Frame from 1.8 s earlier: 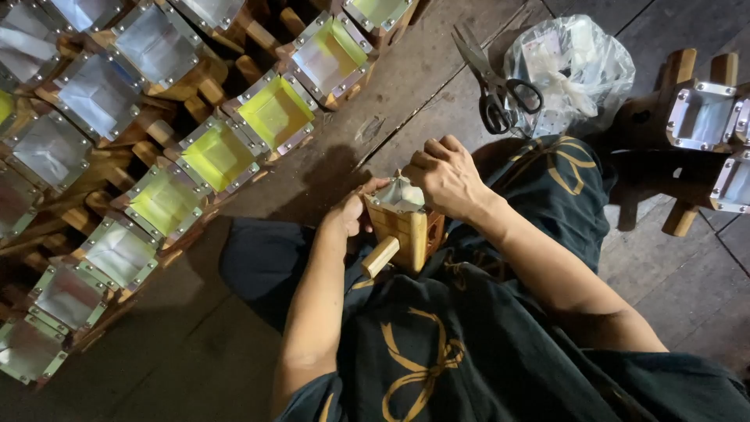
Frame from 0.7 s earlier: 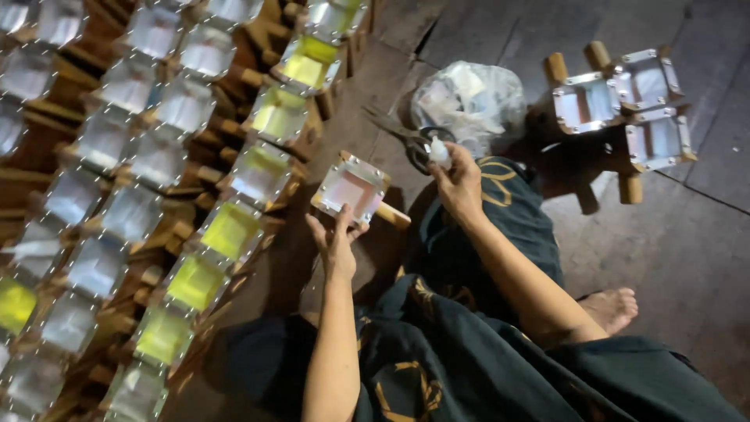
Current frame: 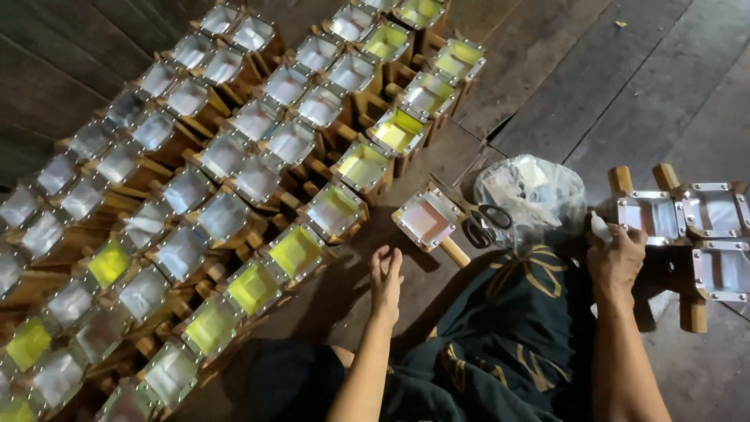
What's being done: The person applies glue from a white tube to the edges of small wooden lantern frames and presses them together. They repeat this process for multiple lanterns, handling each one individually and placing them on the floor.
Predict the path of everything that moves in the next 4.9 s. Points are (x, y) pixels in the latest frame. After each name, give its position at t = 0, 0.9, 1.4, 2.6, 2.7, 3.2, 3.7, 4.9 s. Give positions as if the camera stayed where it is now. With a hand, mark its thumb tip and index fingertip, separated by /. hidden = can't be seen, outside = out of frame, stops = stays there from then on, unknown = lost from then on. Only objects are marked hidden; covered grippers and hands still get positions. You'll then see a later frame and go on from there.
small white glue bottle: (600, 227) (450, 330) (381, 359) (439, 293) (439, 313) (425, 329) (419, 334) (453, 307)
wooden lantern with peg handle and metal rim: (642, 219) (451, 282) (383, 302) (395, 295) (396, 288) stops
left hand: (395, 252)/(390, 248) (404, 332)/(394, 311) (363, 304)/(357, 293) (386, 310)/(361, 299) (392, 311)/(365, 301) (399, 313)/(369, 298) stops
right hand: (592, 234)/(608, 227) (453, 348)/(451, 325) (379, 362)/(375, 353) (433, 307)/(445, 274) (438, 324)/(441, 302) (427, 337)/(423, 323) (418, 338)/(414, 329) (452, 309)/(448, 299)

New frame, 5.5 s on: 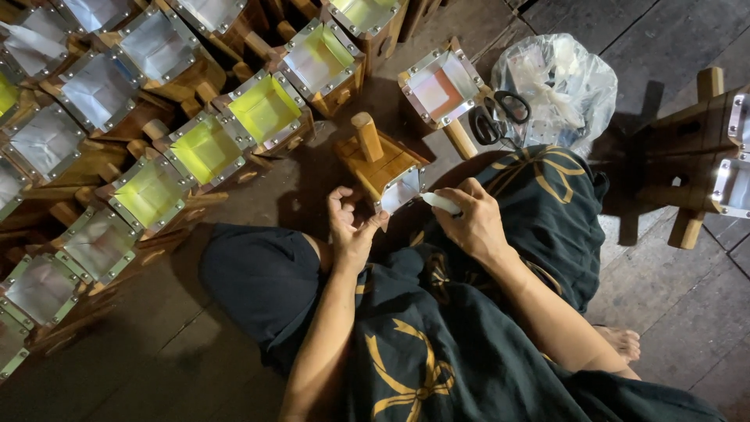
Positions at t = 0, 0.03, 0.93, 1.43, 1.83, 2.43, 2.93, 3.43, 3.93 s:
small white glue bottle: (442, 204) (442, 204) (439, 206) (441, 205) (444, 204) (466, 172) (413, 178) (393, 167) (398, 158)
wooden lantern with peg handle and metal rim: (386, 171) (385, 171) (387, 170) (387, 171) (385, 171) (369, 188) (394, 214) (385, 211) (388, 208)
left hand: (387, 212)/(351, 193) (386, 211)/(351, 193) (387, 213)/(352, 196) (389, 214)/(355, 198) (389, 212)/(354, 195) (349, 190)/(331, 171) (369, 196)/(367, 204) (378, 167)/(373, 188) (380, 158)/(367, 177)
right hand: (438, 207)/(437, 195) (439, 206)/(438, 194) (434, 210)/(434, 198) (438, 208)/(436, 196) (439, 208)/(442, 193) (461, 175)/(466, 157) (422, 174)/(413, 171) (403, 171)/(397, 171) (400, 159)/(400, 165)

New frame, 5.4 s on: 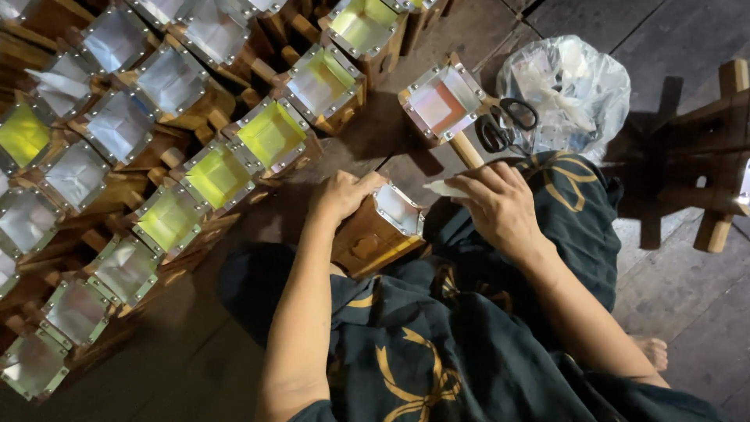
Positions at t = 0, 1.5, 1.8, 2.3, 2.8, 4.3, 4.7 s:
small white glue bottle: (446, 189) (434, 214) (435, 214) (465, 191) (433, 211) (439, 210) (421, 229)
wooden lantern with peg handle and metal rim: (380, 229) (384, 232) (385, 232) (391, 215) (386, 218) (372, 210) (367, 209)
left hand: (388, 179)/(371, 203) (387, 181)/(369, 211) (388, 182)/(370, 211) (391, 187)/(373, 185) (403, 196)/(382, 188) (377, 209)/(344, 199) (384, 208)/(346, 206)
right hand: (453, 193)/(450, 180) (440, 212)/(440, 217) (444, 212)/(444, 219) (464, 194)/(465, 184) (432, 211)/(438, 211) (439, 213)/(438, 204) (419, 230)/(420, 226)

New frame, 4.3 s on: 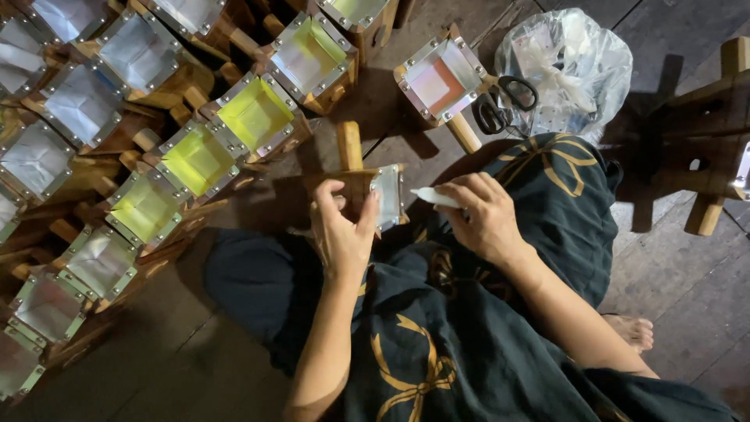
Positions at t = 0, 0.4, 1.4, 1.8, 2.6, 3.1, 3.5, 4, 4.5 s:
small white glue bottle: (437, 197) (419, 217) (418, 220) (416, 221) (424, 188) (404, 188) (403, 190) (419, 184) (387, 244)
wooden lantern with peg handle and metal rim: (367, 197) (361, 195) (362, 197) (364, 197) (408, 213) (408, 211) (406, 212) (414, 211) (406, 216)
left hand: (373, 196)/(337, 186) (380, 195)/(339, 193) (389, 198)/(351, 196) (394, 199)/(356, 195) (368, 190)/(374, 190) (381, 188)/(388, 185) (381, 189)/(389, 188) (380, 191)/(386, 187) (377, 193)/(385, 179)
right hand: (437, 200)/(437, 191) (417, 218)/(417, 214) (413, 221)/(418, 220) (415, 223)/(421, 221) (421, 191)/(422, 176) (403, 194)/(402, 182) (400, 194)/(399, 183) (419, 189)/(419, 176) (383, 242)/(389, 238)

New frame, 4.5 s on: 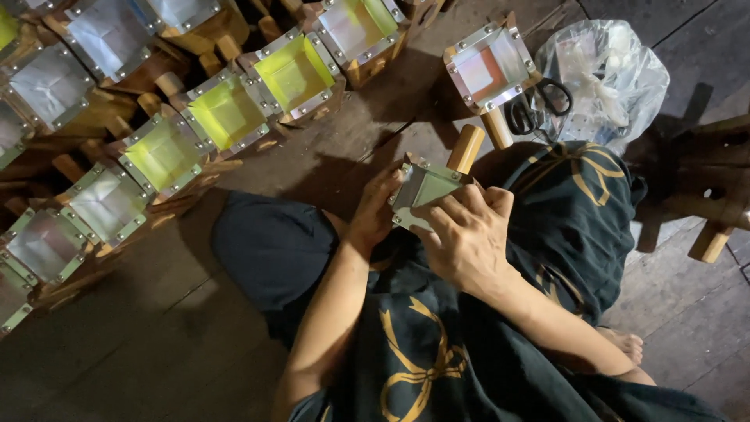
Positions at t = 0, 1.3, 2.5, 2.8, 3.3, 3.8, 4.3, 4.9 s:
small white glue bottle: (417, 222) (487, 168) (462, 153) (504, 156) (453, 195) (474, 198) stops
wooden lantern with peg handle and metal rim: (430, 199) (421, 189) (413, 199) (400, 171) (382, 154) (385, 157) (400, 157) (406, 158)
left hand: (404, 172)/(413, 160) (383, 174)/(389, 156) (388, 175)/(379, 186) (383, 182)/(365, 174) (366, 163)/(359, 162) (363, 174)/(365, 167) (370, 195)/(377, 192) (379, 193)/(383, 182)
right hand: (413, 219)/(420, 216) (492, 166)/(498, 151) (478, 153)/(474, 150) (514, 155)/(520, 145) (447, 195)/(452, 185) (467, 202)/(475, 188) (468, 206)/(475, 194) (467, 204)/(473, 195)

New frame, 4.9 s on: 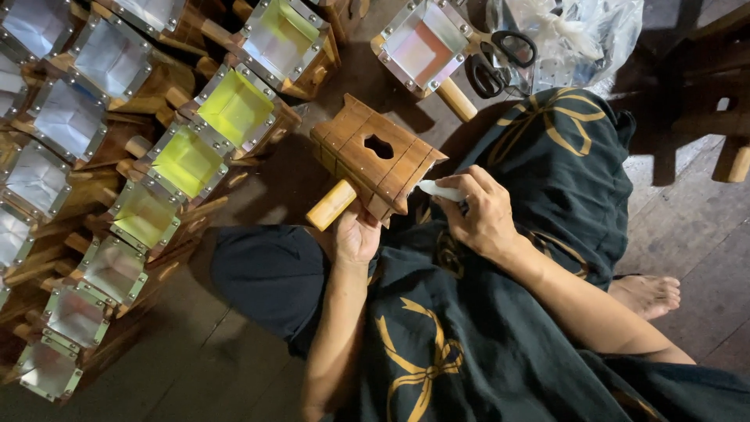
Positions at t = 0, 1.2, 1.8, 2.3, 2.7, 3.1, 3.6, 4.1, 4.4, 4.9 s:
small white glue bottle: (443, 191) (472, 146) (501, 57) (491, 29) (490, 41) (552, 38) (561, 44) (587, 30) (605, 31) (629, 29)
wooden lantern with peg handle and metal rim: (423, 46) (423, 46) (423, 46) (423, 46) (423, 46) (484, 19) outside outside (512, 1) (482, 90)
wooden lantern with peg handle and metal rim: (375, 157) (368, 171) (371, 155) (376, 152) (374, 149) (387, 101) (417, 29) stops
left hand: (357, 198)/(359, 186) (352, 191)/(369, 185) (344, 198)/(361, 192) (408, 186)/(324, 180) (419, 172)/(334, 168) (418, 137)/(347, 125) (439, 92)/(367, 50) (507, 53)/(510, 24) (506, 42)/(502, 36) (484, 148)/(465, 148)
right hand: (435, 193)/(438, 184) (467, 161)/(471, 140) (488, 62)/(500, 49) (468, 33)/(487, 26) (463, 39)/(479, 35) (517, 30)/(530, 38) (536, 23)/(545, 30) (571, 17)/(574, 23) (596, 14)/(595, 19) (618, 10)/(621, 17)

